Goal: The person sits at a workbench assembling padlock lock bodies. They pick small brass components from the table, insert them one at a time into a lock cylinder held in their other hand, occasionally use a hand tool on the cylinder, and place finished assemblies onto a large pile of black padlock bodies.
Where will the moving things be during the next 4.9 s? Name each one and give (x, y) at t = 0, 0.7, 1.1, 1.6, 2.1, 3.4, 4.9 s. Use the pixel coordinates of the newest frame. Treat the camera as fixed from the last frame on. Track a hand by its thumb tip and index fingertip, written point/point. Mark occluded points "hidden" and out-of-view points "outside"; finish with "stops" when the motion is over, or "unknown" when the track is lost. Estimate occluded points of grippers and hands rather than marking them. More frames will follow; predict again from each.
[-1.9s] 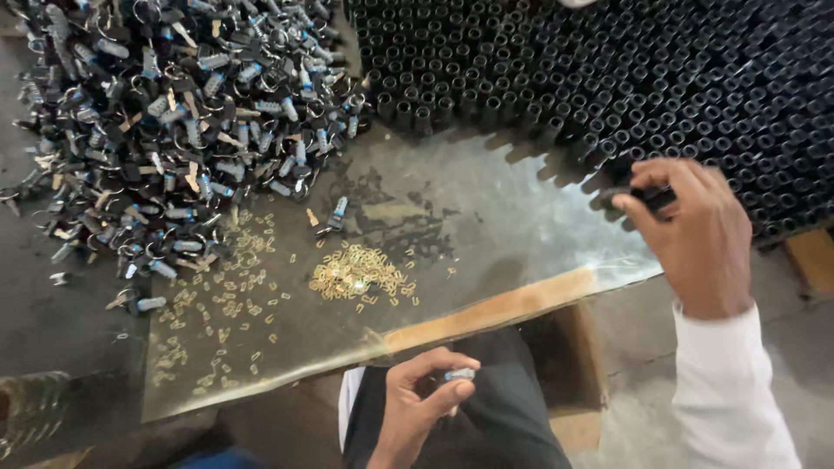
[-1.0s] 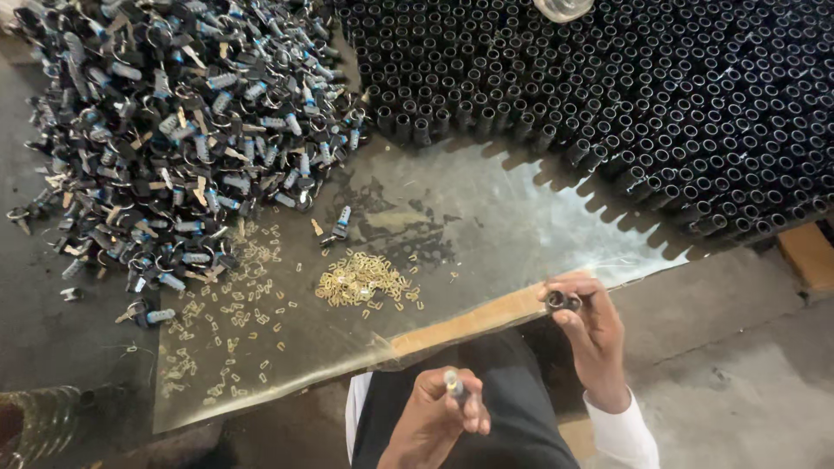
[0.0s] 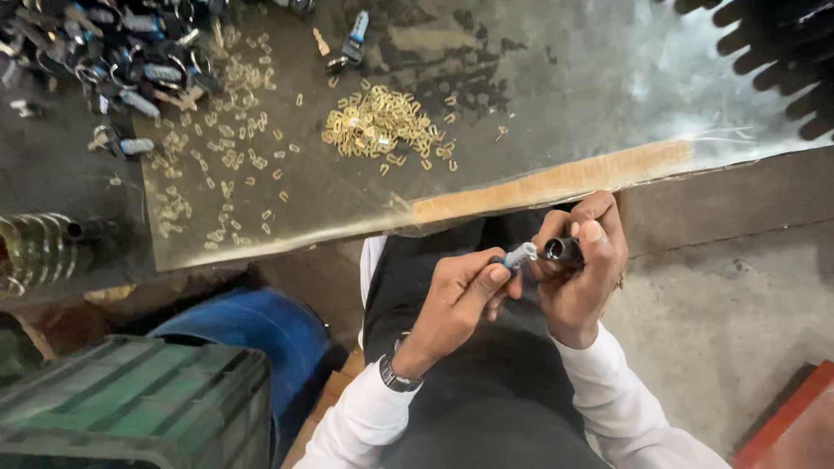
black cylindrical lock housing: (562, 250) (580, 280) hidden hidden hidden hidden hidden
silver and blue lock cylinder with keys: (516, 257) (551, 286) hidden hidden hidden hidden hidden
silver and blue lock cylinder with keys: (354, 38) (354, 38) (354, 38) (467, 65) (564, 243) (506, 253) (463, 254)
left hand: (504, 265)/(510, 296) (529, 297)/(531, 290) (429, 183)/(423, 170) (470, 104)/(447, 78) (466, 223)/(455, 164) (491, 255)/(490, 242) (475, 266)/(484, 245)
right hand: (592, 223)/(581, 235) (565, 256)/(572, 274) (632, 233)/(632, 229) (583, 240)/(572, 226) (549, 258)/(530, 245) (506, 272)/(493, 261) outside

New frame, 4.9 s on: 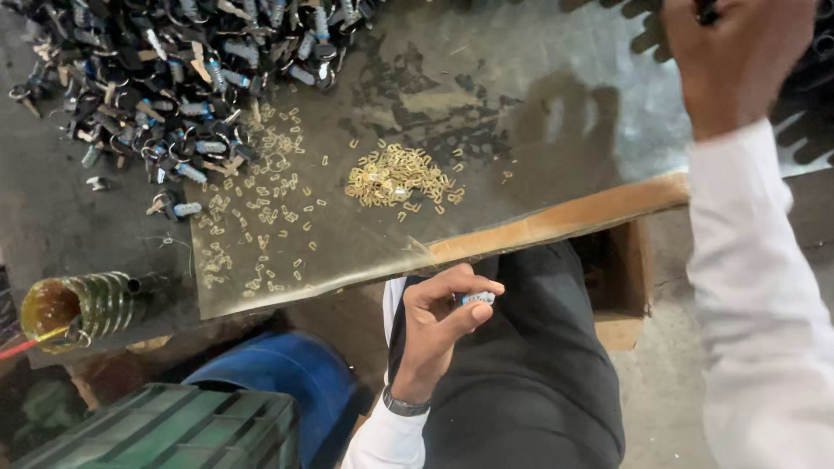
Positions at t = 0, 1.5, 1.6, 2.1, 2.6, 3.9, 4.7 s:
silver and blue lock cylinder with keys: (476, 298) (517, 291) (518, 291) (516, 293) (518, 288) hidden hidden
black cylindrical lock housing: (706, 12) (554, 281) (554, 283) (563, 298) (562, 288) hidden hidden
silver and blue lock cylinder with keys: hidden hidden hidden hidden hidden (353, 52) (397, 91)
left hand: (488, 308)/(495, 288) (506, 301)/(517, 301) (506, 302)/(516, 302) (505, 305)/(513, 302) (516, 302)/(507, 292) (368, 49)/(346, 31) (497, 227)/(492, 189)
right hand: (665, 12)/outside (555, 295)/(576, 277) (552, 298)/(575, 280) (587, 285)/(579, 282) (571, 277)/(574, 279) (559, 277)/(543, 272) (510, 271)/(497, 282)

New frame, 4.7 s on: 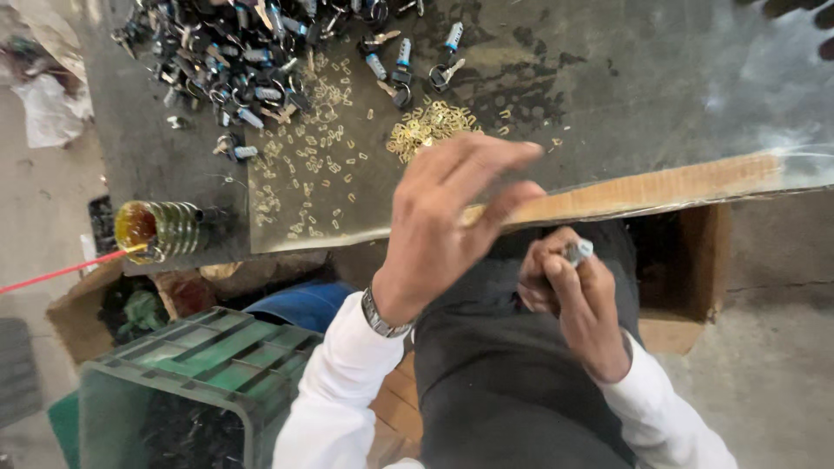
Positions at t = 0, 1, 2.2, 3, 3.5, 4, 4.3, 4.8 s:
silver and blue lock cylinder with keys: (577, 251) (549, 269) (542, 274) (546, 285) (529, 289) (507, 284) (524, 242) (564, 282)
black cylindrical lock housing: hidden hidden hidden hidden outside outside (789, 173) (627, 285)
left hand: (534, 200)/(532, 158) (481, 235)/(459, 197) (515, 265)/(518, 253) (538, 285)/(535, 269) (537, 295)/(535, 279) (515, 293)/(520, 279) (510, 256)/(535, 235) (542, 286)/(545, 275)
right hand: (548, 252)/(533, 262) (554, 269)/(531, 263) (541, 287)/(555, 275) (541, 307)/(564, 290) outside unknown

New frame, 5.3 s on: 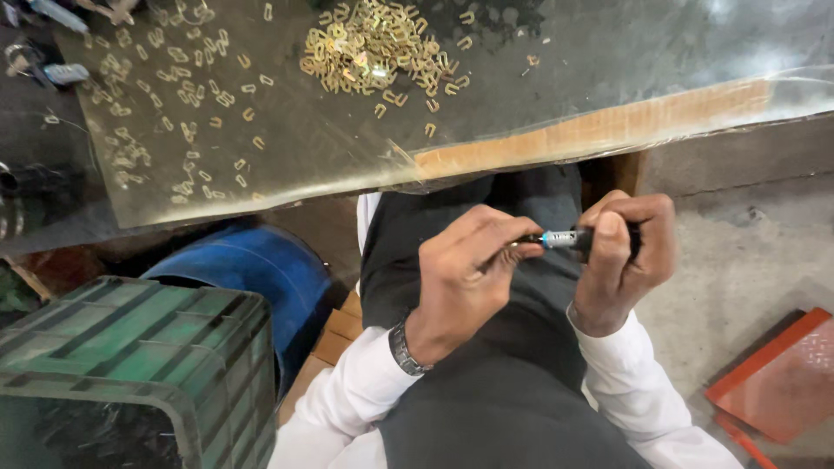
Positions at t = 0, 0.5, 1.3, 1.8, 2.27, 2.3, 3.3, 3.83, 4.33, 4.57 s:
silver and blue lock cylinder with keys: (555, 240) (602, 235) hidden hidden hidden hidden hidden hidden hidden hidden
black cylindrical lock housing: (605, 241) (626, 241) hidden hidden hidden hidden hidden hidden hidden hidden
silver and blue lock cylinder with keys: hidden hidden (567, 136) (540, 209) (509, 209) (511, 209) (514, 215) (519, 263) (445, 217) (497, 259)
small brass U-shaped clip: (430, 129) (430, 129) hidden hidden (455, 207) (464, 210) (516, 212) hidden hidden hidden
left hand: (527, 242)/(530, 226) (572, 257)/(576, 219) (520, 139)/(510, 102) (438, 183)/(427, 160) (445, 210)/(447, 197) (450, 212)/(453, 198) (508, 217)/(506, 205) (530, 266)/(536, 240) (467, 222)/(482, 217) (510, 281)/(505, 256)
right hand: (609, 212)/(602, 225) (644, 207)/(624, 218) (640, 206)/(581, 147) (544, 217)/(512, 212) (528, 219)/(509, 198) (527, 220)/(511, 203) (531, 229)/(524, 222) (549, 273)/(546, 249) unknown

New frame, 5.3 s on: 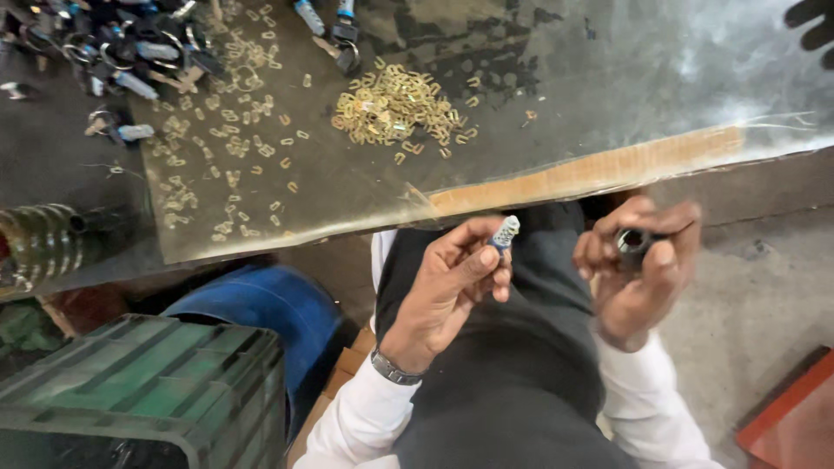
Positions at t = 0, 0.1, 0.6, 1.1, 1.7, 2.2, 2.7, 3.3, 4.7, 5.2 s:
silver and blue lock cylinder with keys: (503, 236) (503, 247) (552, 276) (571, 271) (624, 268) hidden hidden hidden hidden hidden
black cylindrical lock housing: (635, 246) (622, 267) (604, 272) (616, 268) (656, 276) hidden hidden hidden hidden hidden
silver and blue lock cylinder with keys: (345, 12) (345, 12) hidden hidden hidden outside (579, 241) (548, 233) (487, 274) (446, 264)
left hand: (491, 253)/(507, 228) (499, 259)/(506, 244) (529, 277)/(537, 275) (552, 283)/(545, 271) (595, 297)/(595, 250) outside (523, 186)/(507, 134) (459, 245)/(458, 238) (497, 280)/(494, 255) (457, 271)/(456, 257)
right hand: (678, 245)/(643, 230) (661, 250)/(631, 243) (639, 239)/(619, 248) (624, 236)/(613, 256) (672, 243)/(654, 258) (627, 232)/(608, 230) (542, 236)/(531, 242) (551, 247)/(527, 220) (604, 156)/(600, 138) unknown

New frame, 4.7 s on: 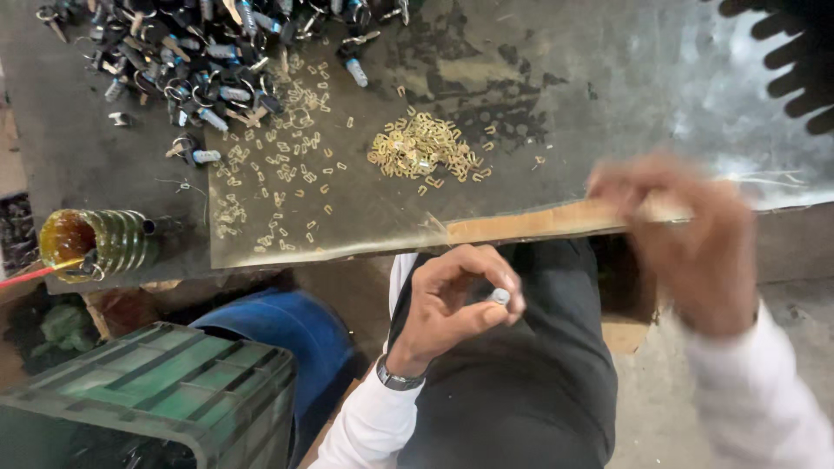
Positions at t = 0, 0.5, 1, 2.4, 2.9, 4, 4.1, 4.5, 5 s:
silver and blue lock cylinder with keys: (496, 298) (461, 290) (454, 253) (573, 303) (592, 322) (589, 307) (587, 296) (516, 181) (498, 150)
black cylindrical lock housing: hidden hidden outside (610, 308) (635, 331) (635, 322) (639, 324) (644, 258) (676, 155)
left hand: (505, 305)/(504, 282) (470, 298)/(470, 285) (450, 265)/(466, 237) (549, 303)/(548, 287) (569, 328)/(571, 317) (566, 307)/(580, 305) (556, 300)/(570, 283) (515, 202)/(500, 174) (516, 191)/(505, 172)

